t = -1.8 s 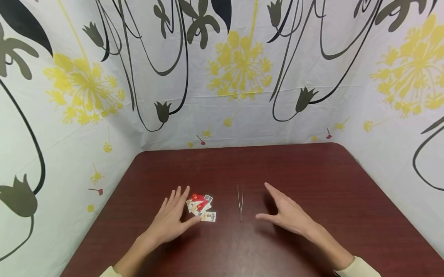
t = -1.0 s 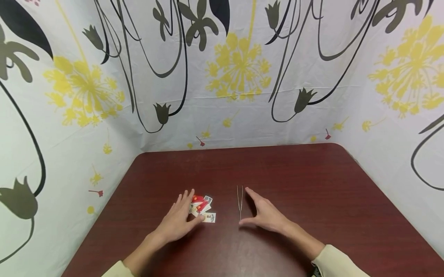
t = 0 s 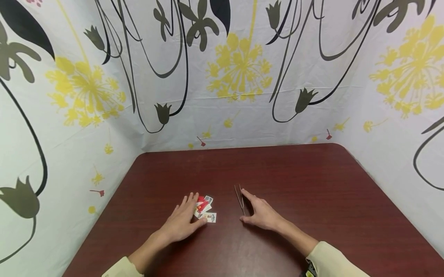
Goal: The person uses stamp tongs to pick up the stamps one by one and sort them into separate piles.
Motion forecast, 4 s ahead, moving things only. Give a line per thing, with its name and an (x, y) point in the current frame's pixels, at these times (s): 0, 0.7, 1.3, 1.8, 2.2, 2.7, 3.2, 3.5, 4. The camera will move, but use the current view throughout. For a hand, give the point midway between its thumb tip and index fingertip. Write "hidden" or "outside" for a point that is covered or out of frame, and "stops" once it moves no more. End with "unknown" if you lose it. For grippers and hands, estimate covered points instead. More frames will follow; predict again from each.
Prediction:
metal stamp tongs: (241, 202) (240, 198) (240, 200) (239, 203) (240, 201) (240, 202) (244, 197) (243, 195) (242, 193)
right hand: (245, 205) (246, 203) (248, 201) (249, 202) (250, 200) (250, 198) (252, 192) (251, 189) (247, 187)

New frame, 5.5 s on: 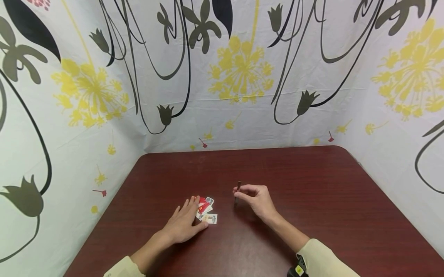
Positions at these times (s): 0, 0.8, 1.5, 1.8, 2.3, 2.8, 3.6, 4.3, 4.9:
metal stamp tongs: (237, 191) (238, 190) (238, 186) (236, 184) (235, 182) (231, 185) (229, 188) stops
pile of assorted stamps: (205, 212) (205, 212) (207, 212) (209, 211) (212, 209) stops
right hand: (238, 192) (238, 192) (238, 188) (237, 186) (236, 182) (233, 182) stops

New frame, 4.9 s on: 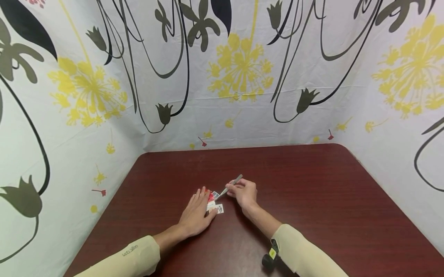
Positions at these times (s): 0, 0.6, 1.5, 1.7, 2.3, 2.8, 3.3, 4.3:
metal stamp tongs: (229, 187) (233, 186) (239, 185) stops
red and white stamp: (212, 202) (214, 200) (219, 197) stops
right hand: (232, 184) (237, 183) (243, 181) stops

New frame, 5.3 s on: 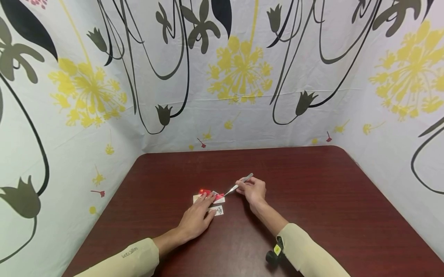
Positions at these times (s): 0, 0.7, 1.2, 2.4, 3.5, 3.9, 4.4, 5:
metal stamp tongs: (238, 185) (243, 183) (246, 182) (269, 176) (280, 165) (279, 165) stops
red and white stamp: (220, 199) (223, 196) (226, 194) (248, 186) (260, 176) stops
right hand: (242, 182) (246, 180) (250, 178) (274, 172) (284, 162) (283, 161) (285, 160) (282, 158)

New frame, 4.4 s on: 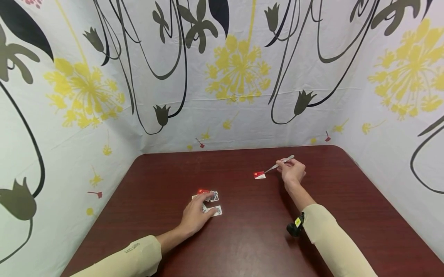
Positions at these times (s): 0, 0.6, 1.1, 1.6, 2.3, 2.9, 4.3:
metal stamp tongs: (279, 164) (276, 162) (261, 165) (244, 174) (229, 183) stops
right hand: (283, 160) (281, 158) (263, 162) (246, 171) (232, 179) stops

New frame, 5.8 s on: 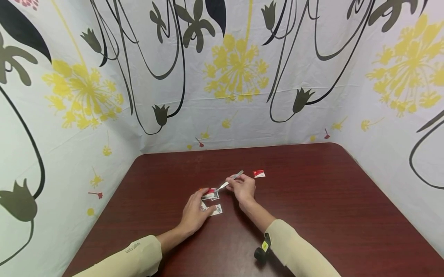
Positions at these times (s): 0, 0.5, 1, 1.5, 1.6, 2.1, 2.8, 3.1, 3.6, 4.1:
metal stamp tongs: (229, 182) (233, 181) (234, 182) (233, 182) (233, 182) (233, 182) (239, 179) (245, 177) (268, 171) (286, 167)
red and white stamp: (210, 192) (213, 192) (214, 192) (213, 193) (214, 192) (214, 192) (218, 190) (224, 188) (246, 183) (264, 178)
right hand: (232, 178) (237, 178) (238, 178) (237, 178) (237, 178) (237, 177) (243, 175) (250, 172) (272, 167) (289, 162)

